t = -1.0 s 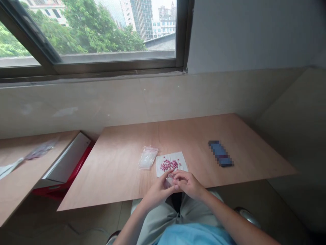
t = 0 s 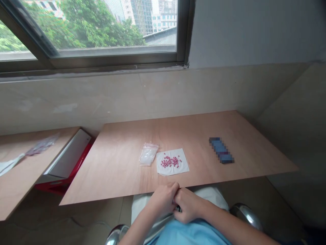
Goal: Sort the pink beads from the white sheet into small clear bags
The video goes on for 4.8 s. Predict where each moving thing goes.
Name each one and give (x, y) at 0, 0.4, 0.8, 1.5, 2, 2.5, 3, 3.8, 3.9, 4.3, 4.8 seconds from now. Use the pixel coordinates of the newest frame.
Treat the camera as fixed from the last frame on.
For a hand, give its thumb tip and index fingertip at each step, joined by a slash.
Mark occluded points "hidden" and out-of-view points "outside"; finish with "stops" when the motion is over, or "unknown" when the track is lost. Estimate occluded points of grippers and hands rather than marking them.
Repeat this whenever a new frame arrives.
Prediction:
small clear zip bag: (165, 178) (162, 174) (160, 171) (165, 174) (166, 174) (169, 176) (167, 173) (169, 174) stops
left hand: (172, 203)/(177, 195) (169, 191)/(172, 188) (161, 173)/(162, 171) (166, 173)/(166, 170) (168, 173)/(167, 171) (169, 177)/(171, 175) (169, 174)/(168, 172) stops
right hand: (177, 213)/(177, 211) (173, 204)/(168, 199) (180, 171)/(176, 169) (182, 168)/(179, 168) (181, 167)/(179, 168) (171, 176)/(168, 175) (178, 169)/(175, 167) (174, 168)/(172, 168) (181, 163)/(179, 164) (182, 163)/(182, 162) (174, 171)/(172, 170)

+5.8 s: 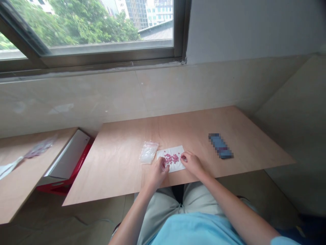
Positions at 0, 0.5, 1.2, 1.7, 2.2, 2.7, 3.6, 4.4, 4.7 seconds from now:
small clear zip bag: (164, 167) (168, 167) (163, 173) (164, 171) (168, 168) (163, 165) (165, 166) (168, 169) (168, 169)
left hand: (168, 166)/(166, 165) (171, 167)/(170, 167) (165, 162)/(169, 158) (166, 163)/(170, 157) (177, 172)/(176, 168) (170, 165)/(169, 164) (173, 166)/(170, 165) (171, 169)/(169, 168) (171, 170)/(169, 169)
right hand: (183, 158)/(182, 159) (173, 164)/(171, 163) (183, 158)/(179, 156) (184, 156)/(181, 156) (177, 159)/(176, 160) (182, 163)/(179, 162) (180, 163)/(180, 164) (179, 168)/(174, 165) (178, 167)/(176, 164)

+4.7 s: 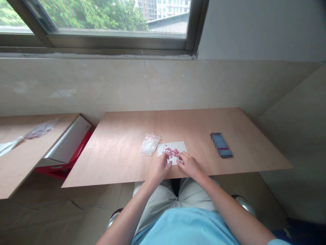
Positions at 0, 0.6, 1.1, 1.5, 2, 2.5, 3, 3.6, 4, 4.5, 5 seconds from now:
small clear zip bag: (169, 161) (170, 162) (174, 163) (176, 165) stops
left hand: (171, 162)/(169, 161) (171, 163)/(170, 161) (175, 164)/(176, 162) (176, 159)/(181, 153) (175, 158)/(176, 157) (175, 160)/(175, 163) (174, 158)/(175, 161) stops

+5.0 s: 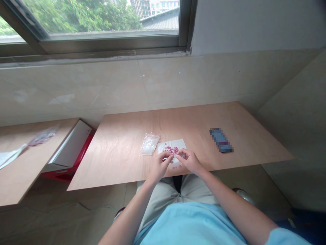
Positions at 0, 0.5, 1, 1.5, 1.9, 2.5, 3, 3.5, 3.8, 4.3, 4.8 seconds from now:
small clear zip bag: (175, 162) (175, 160) (172, 159) (196, 129) stops
small clear zip bag: hidden hidden hidden hidden (148, 144) (150, 144) (178, 165) (178, 166) (180, 171) (179, 170) hidden
left hand: (173, 156)/(174, 158) (171, 153)/(171, 156) (168, 152)/(167, 152) (171, 157)/(171, 154) (150, 144)/(145, 143) (155, 146)/(148, 137) (177, 172)/(181, 156) (177, 173)/(179, 157) (179, 180)/(185, 173) (178, 176)/(181, 172) (174, 174)/(176, 170)
right hand: (176, 156)/(177, 156) (178, 153)/(177, 155) (176, 158)/(175, 160) (198, 129)/(197, 127) (196, 135)/(196, 134) (185, 154)/(184, 153) (180, 163)/(178, 157) (179, 165)/(177, 159) (183, 171)/(176, 163) (181, 170)/(174, 163) (176, 181)/(172, 177)

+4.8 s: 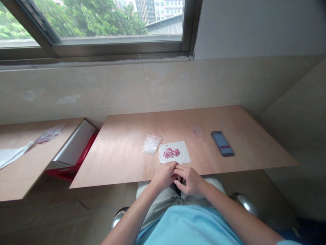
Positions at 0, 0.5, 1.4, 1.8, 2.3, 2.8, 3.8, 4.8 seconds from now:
small clear zip bag: hidden hidden (168, 168) (162, 162) (165, 163) (167, 163) stops
left hand: (175, 175)/(177, 172) (176, 179)/(183, 168) (169, 169)/(169, 167) (163, 162)/(162, 160) (166, 165)/(164, 163) (168, 164)/(167, 162) (168, 161)/(168, 161) (170, 164)/(170, 163)
right hand: (177, 183)/(172, 178) (178, 186)/(176, 185) (176, 179)/(168, 171) (176, 163)/(171, 158) (176, 161)/(173, 161) (177, 158)/(176, 159) (176, 161)/(174, 159) (175, 156)/(174, 157)

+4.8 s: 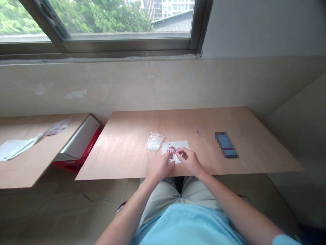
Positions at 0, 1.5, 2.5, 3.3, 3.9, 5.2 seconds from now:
right hand: (177, 155)/(176, 155) (183, 157)/(179, 155) (183, 154)/(181, 154) (184, 155)/(182, 155) (181, 154)/(179, 155) (184, 154)/(182, 154)

